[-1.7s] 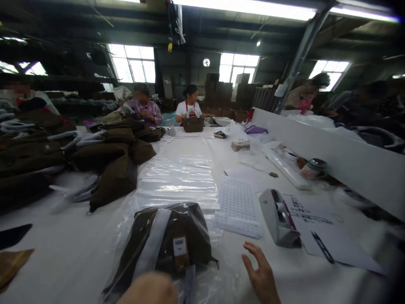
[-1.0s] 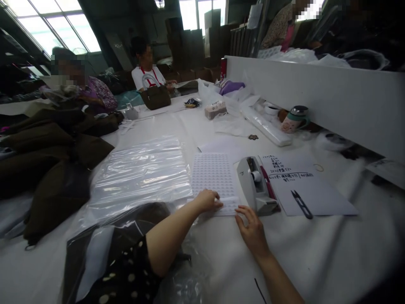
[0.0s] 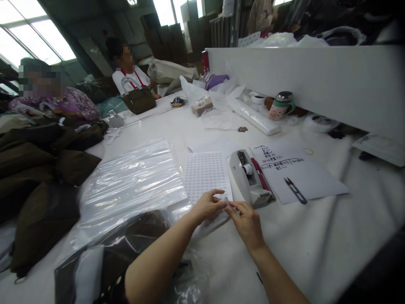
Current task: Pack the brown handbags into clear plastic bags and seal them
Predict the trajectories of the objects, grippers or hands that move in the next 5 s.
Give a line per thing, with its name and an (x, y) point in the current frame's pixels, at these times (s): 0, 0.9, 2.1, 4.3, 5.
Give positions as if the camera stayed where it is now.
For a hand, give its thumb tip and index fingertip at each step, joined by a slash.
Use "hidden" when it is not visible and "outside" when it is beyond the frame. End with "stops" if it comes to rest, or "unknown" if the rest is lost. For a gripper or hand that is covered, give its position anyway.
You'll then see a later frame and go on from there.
brown handbag in clear plastic bag: (114, 256) (114, 256) (114, 256) outside outside
white sticker sheet: (208, 184) (207, 181) (176, 213) hidden hidden
left hand: (228, 203)/(225, 194) (225, 209)/(225, 200) outside unknown
right hand: (228, 206)/(229, 204) (225, 212)/(228, 215) (144, 252)/(159, 247) unknown

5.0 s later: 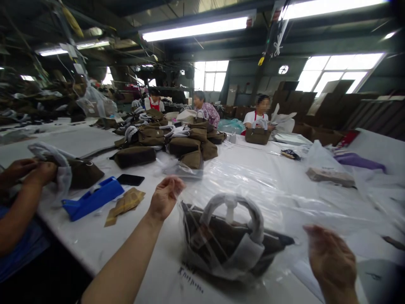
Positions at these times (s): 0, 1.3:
brown handbag in clear plastic bag: (233, 243) (232, 228)
left hand: (176, 180)/(178, 179) (192, 245)/(194, 257)

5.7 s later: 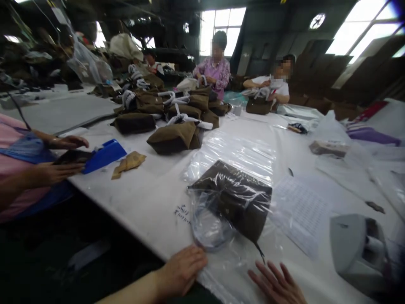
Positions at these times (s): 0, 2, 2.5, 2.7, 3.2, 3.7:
brown handbag in clear plastic bag: (233, 201) (222, 210) (224, 212) (225, 213) (227, 215) (219, 219)
left hand: (197, 277)/(209, 264) (214, 229)/(218, 213) unknown
right hand: (268, 289)/(252, 280) (379, 286)/(379, 283) outside outside/(399, 295) (279, 228)/(289, 239) (218, 205)/(223, 193)

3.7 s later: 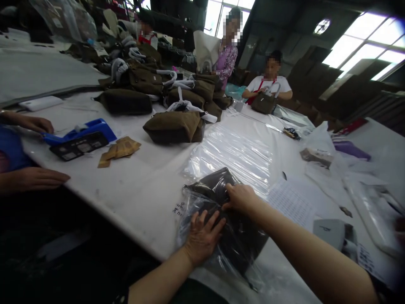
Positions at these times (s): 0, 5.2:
right hand: (225, 207)/(229, 193) outside/(341, 303)

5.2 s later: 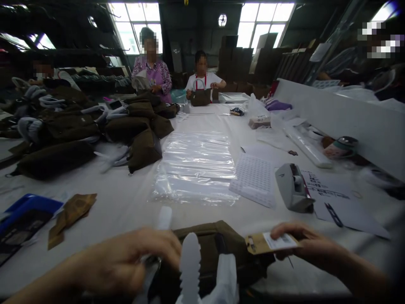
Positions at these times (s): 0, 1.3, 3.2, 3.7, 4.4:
brown handbag with hang tag: (212, 258) (206, 235) (216, 215) (213, 214) (210, 213)
black thread snips: (333, 215) (333, 215) (345, 209) (350, 202) (266, 186)
right hand: (290, 244)/(276, 238) (222, 217)/(227, 199) (339, 218)/(341, 217) (332, 201)/(334, 206) (266, 195)/(258, 199)

